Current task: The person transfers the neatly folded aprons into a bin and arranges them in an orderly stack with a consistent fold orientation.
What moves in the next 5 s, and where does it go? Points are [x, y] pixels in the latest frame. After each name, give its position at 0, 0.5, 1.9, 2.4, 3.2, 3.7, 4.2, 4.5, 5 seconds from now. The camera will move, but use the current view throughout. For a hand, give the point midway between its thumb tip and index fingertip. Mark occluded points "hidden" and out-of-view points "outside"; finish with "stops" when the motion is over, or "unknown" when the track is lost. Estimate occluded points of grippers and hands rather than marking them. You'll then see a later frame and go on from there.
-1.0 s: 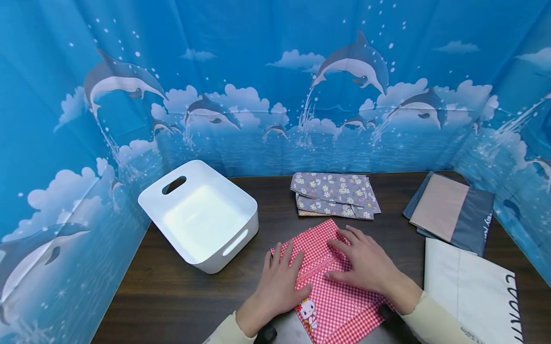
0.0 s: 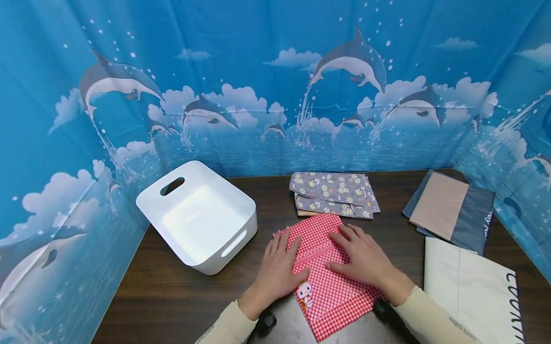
red gingham apron: [325, 271] [326, 272] [321, 271] [318, 272] [318, 273] [317, 270] [317, 259] [320, 245] [326, 212]
left hand: [297, 252] [284, 268] [275, 257] [279, 260] [281, 263] [280, 258] [280, 249] [283, 232] [289, 201]
right hand: [321, 248] [339, 249] [341, 250] [339, 250] [330, 253] [331, 252] [337, 240] [341, 228] [345, 201]

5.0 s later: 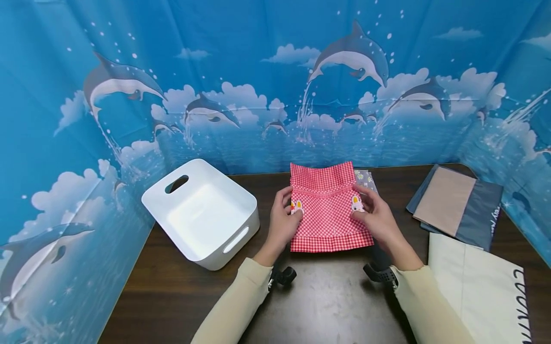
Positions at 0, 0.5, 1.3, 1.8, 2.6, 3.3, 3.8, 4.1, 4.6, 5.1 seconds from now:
red gingham apron: [326, 208] [325, 207] [324, 208] [324, 209] [323, 208] [323, 204] [323, 204] [323, 201] [322, 201] [312, 183]
left hand: [290, 198] [289, 199] [287, 201] [289, 203] [288, 202] [287, 201] [289, 200] [288, 199] [288, 199] [277, 179]
right hand: [346, 197] [345, 202] [343, 206] [341, 206] [341, 207] [342, 203] [343, 201] [343, 199] [340, 198] [331, 182]

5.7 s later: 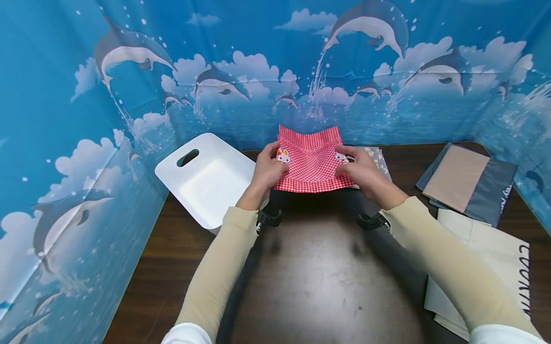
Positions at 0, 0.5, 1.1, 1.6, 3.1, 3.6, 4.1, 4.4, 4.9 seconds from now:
red gingham apron: [312, 161] [309, 158] [305, 155] [296, 149] [253, 159] [234, 166] [218, 172] stops
left hand: [278, 153] [278, 151] [272, 149] [261, 141] [214, 158] [195, 170] [180, 179] [182, 183] [184, 186]
right hand: [328, 158] [327, 155] [321, 151] [315, 146] [274, 157] [257, 161] [248, 164] [251, 170] [251, 169]

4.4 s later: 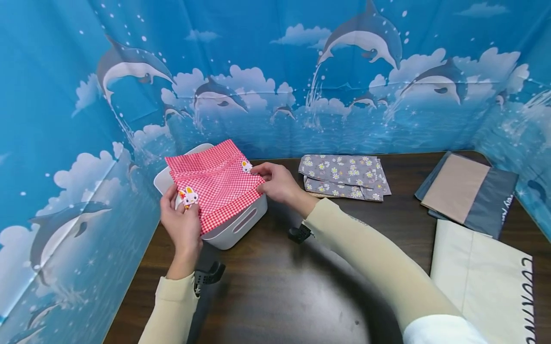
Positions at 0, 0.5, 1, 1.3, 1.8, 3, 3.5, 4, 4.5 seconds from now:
red gingham apron: [215, 184] [214, 186] [214, 187] [215, 187] [213, 186] [215, 185] [215, 185] [215, 185] [221, 196]

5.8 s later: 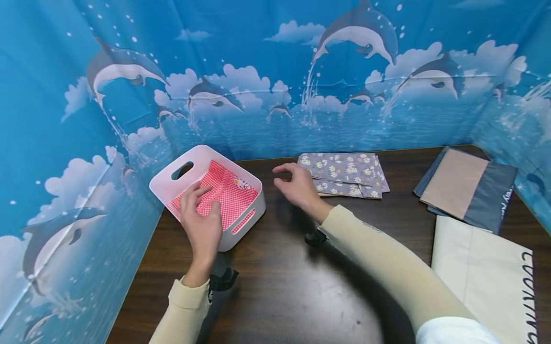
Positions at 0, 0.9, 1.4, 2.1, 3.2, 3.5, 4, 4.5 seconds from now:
grey floral apron: [343, 174] [343, 174] [341, 175] [338, 176] [329, 185] stops
left hand: [207, 193] [278, 206] [279, 212] [281, 211] [335, 202] [335, 198] [324, 190] [323, 190]
right hand: [268, 176] [321, 173] [354, 173] [354, 184] [347, 192] stops

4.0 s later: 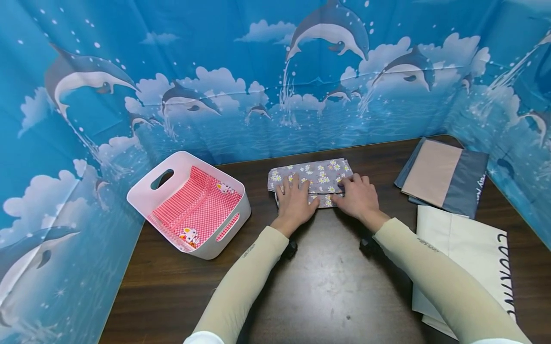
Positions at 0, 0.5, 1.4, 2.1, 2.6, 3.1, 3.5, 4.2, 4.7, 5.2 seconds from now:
grey floral apron: [313, 183] [311, 183] [309, 194] [310, 203] [315, 206] [317, 205] [316, 188] stops
left hand: [307, 189] [306, 189] [299, 196] [293, 209] [292, 215] [294, 206] [292, 189] [288, 185] [290, 187] [289, 181]
right hand: [331, 189] [331, 189] [328, 192] [324, 192] [318, 186] [333, 184] [328, 180] stops

